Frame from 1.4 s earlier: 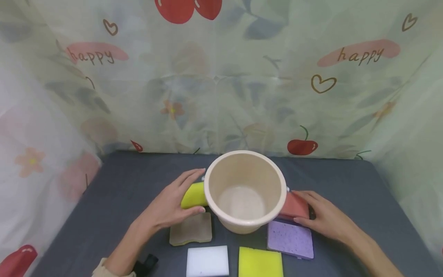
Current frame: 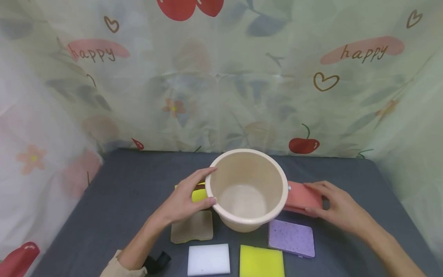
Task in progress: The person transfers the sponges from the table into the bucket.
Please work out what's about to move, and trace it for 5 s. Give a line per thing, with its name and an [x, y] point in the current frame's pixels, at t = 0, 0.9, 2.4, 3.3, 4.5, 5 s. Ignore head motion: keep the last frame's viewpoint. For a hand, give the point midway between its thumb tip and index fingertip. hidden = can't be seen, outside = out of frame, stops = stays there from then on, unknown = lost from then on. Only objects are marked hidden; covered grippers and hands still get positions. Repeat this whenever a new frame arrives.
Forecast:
pink sponge: [303, 198] [315, 183] [286, 162] [256, 169] [242, 180] [240, 183]
right hand: [300, 195] [315, 182] [287, 162] [257, 168] [245, 176] [245, 179]

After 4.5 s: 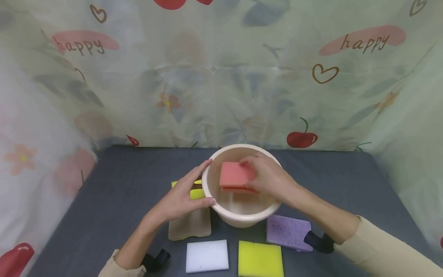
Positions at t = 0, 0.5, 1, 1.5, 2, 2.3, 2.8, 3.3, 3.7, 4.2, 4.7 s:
pink sponge: [239, 177] [237, 180] [238, 183] [241, 191] stops
right hand: [242, 172] [243, 175] [243, 176] [238, 173] [239, 174] [247, 173] [262, 177] [280, 183] [292, 191] [290, 206] [284, 221]

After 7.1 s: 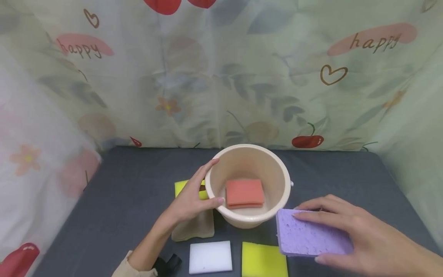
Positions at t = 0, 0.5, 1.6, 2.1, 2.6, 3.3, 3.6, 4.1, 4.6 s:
purple sponge: [314, 234] [301, 212] [256, 180] [246, 184] [243, 190] [244, 204] stops
right hand: [301, 234] [289, 213] [250, 181] [242, 182] [239, 187] [237, 193] [238, 191] [241, 191] [255, 200]

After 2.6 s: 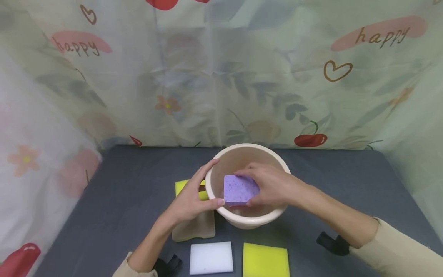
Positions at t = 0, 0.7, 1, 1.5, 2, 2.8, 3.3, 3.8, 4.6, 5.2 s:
purple sponge: [244, 190] [242, 216] stops
yellow sponge: [266, 261] [266, 261] [266, 261] [266, 261] [266, 261] [266, 261] [266, 261] [266, 261] [262, 265] [254, 268]
right hand: [240, 187] [238, 194] [239, 191] [242, 192] [256, 202] [269, 235] [269, 252] [266, 254] [254, 257] [246, 261]

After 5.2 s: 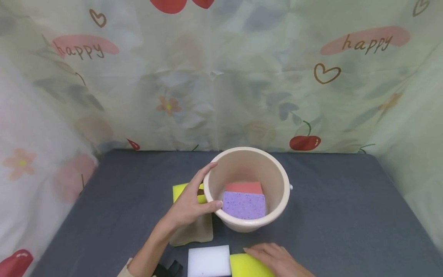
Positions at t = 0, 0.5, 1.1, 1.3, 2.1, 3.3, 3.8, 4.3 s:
yellow sponge: [254, 269] [255, 269] [256, 268] [258, 265] [266, 220] [248, 177] [242, 175] [240, 175]
right hand: [246, 261] [248, 262] [250, 262] [252, 260] [258, 216] [244, 175] [239, 173] [239, 172]

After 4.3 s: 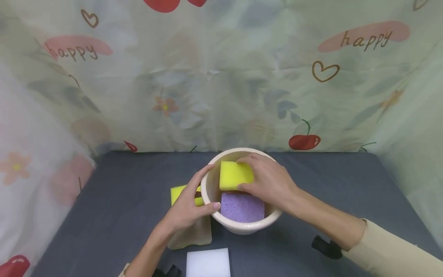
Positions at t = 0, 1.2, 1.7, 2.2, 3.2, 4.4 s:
left hand: [218, 182] [217, 182] [210, 183] [194, 185] [184, 192] [189, 194]
right hand: [237, 173] [242, 174] [254, 170] [269, 170] [276, 173] [278, 173]

